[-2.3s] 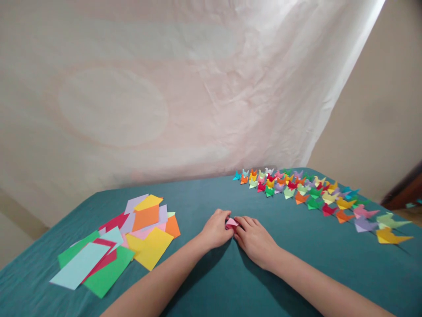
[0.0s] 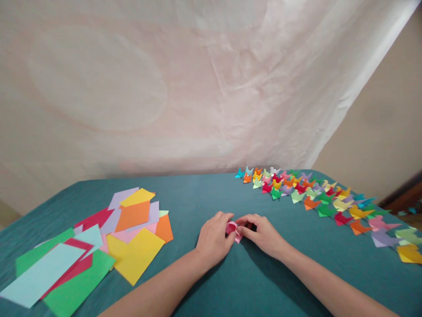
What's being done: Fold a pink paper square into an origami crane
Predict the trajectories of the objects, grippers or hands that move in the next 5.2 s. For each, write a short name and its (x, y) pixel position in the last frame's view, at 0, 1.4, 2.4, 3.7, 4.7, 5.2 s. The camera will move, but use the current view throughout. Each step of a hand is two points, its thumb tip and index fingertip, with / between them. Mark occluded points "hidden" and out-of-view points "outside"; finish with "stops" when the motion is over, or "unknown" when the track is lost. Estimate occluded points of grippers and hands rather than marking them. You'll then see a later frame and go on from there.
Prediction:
left hand: (234, 232)/(235, 219) (235, 223)/(239, 222) (235, 227)/(241, 224) stops
right hand: (239, 228)/(235, 227) (238, 228)/(237, 227) (239, 227)/(237, 228) (245, 233)/(240, 235) (244, 225)/(237, 225) (243, 226)/(237, 227)

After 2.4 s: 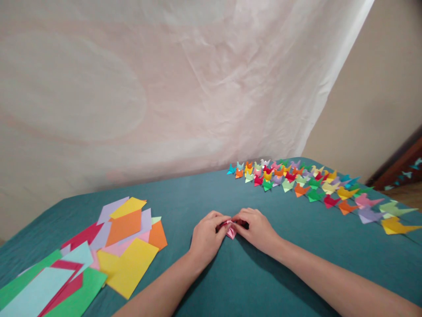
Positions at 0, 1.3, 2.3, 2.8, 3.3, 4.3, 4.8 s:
right hand: (232, 224)/(231, 225) (239, 230)/(234, 232) (237, 221)/(231, 223) (236, 223)/(231, 225) stops

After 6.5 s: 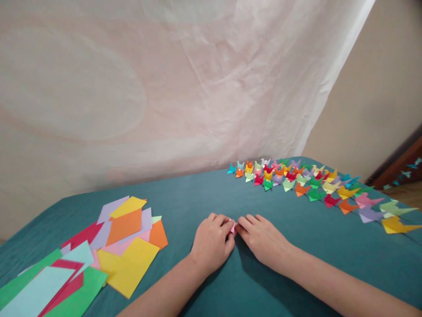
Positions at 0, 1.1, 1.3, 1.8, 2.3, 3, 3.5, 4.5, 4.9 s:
left hand: (233, 232)/(237, 227) (232, 240)/(236, 229) (233, 241)/(238, 228) (230, 240)/(236, 230) (225, 244)/(235, 237) (218, 242)/(233, 239) (223, 236)/(231, 236) (224, 237)/(232, 234) (223, 233)/(231, 235)
right hand: (243, 234)/(239, 232) (260, 242)/(234, 240) (263, 243)/(236, 243) (248, 228)/(233, 224) (249, 230)/(232, 226) (244, 233)/(238, 230) (247, 232)/(237, 230) (256, 247)/(233, 242) (257, 242)/(233, 236)

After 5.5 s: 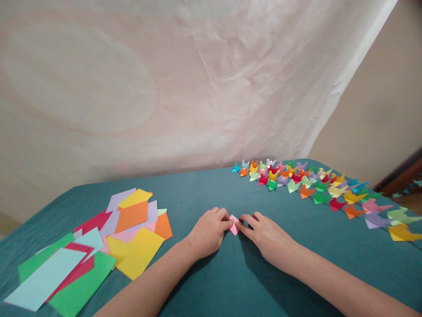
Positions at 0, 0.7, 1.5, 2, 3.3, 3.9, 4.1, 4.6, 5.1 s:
folded pink origami paper: (234, 225) (234, 225) (233, 225) (229, 218) stops
left hand: (226, 228)/(234, 231) (225, 229)/(235, 229) (226, 228)/(237, 223) (223, 220)/(231, 211) (225, 221)/(228, 208) (220, 219)/(228, 210) (220, 220)/(228, 210) (222, 219)/(228, 212) (223, 218)/(228, 212)
right hand: (255, 233)/(238, 226) (259, 242)/(234, 237) (240, 225)/(237, 225) (236, 216)/(231, 217) (229, 213)/(225, 214) stops

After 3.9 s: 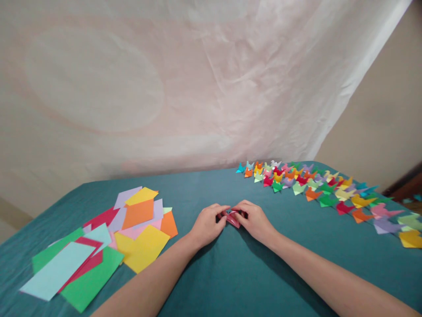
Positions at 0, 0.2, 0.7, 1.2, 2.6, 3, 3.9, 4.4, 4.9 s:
left hand: (225, 218)/(233, 210) (225, 220)/(233, 210) (227, 219)/(233, 212) (228, 217)/(233, 212) (235, 216)/(235, 214) (234, 218)/(235, 214) (234, 215)/(238, 215) (232, 215)/(233, 217) (231, 216)/(231, 218)
right hand: (235, 214)/(230, 213) (236, 214)/(231, 213) (236, 214)/(230, 213) (235, 214)/(230, 213) (242, 219)/(235, 213) (236, 216)/(235, 215) (240, 215)/(234, 215) stops

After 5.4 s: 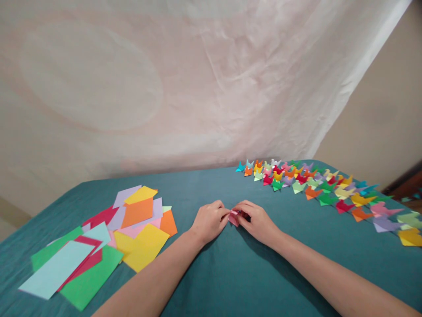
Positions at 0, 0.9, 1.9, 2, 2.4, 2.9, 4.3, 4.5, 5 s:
right hand: (239, 216)/(232, 215) (239, 216)/(232, 216) (239, 218)/(232, 218) (239, 218)/(232, 217) (240, 220)/(230, 219) (240, 223)/(229, 220) (245, 222)/(230, 223) (244, 221)/(230, 223) (242, 223)/(234, 227)

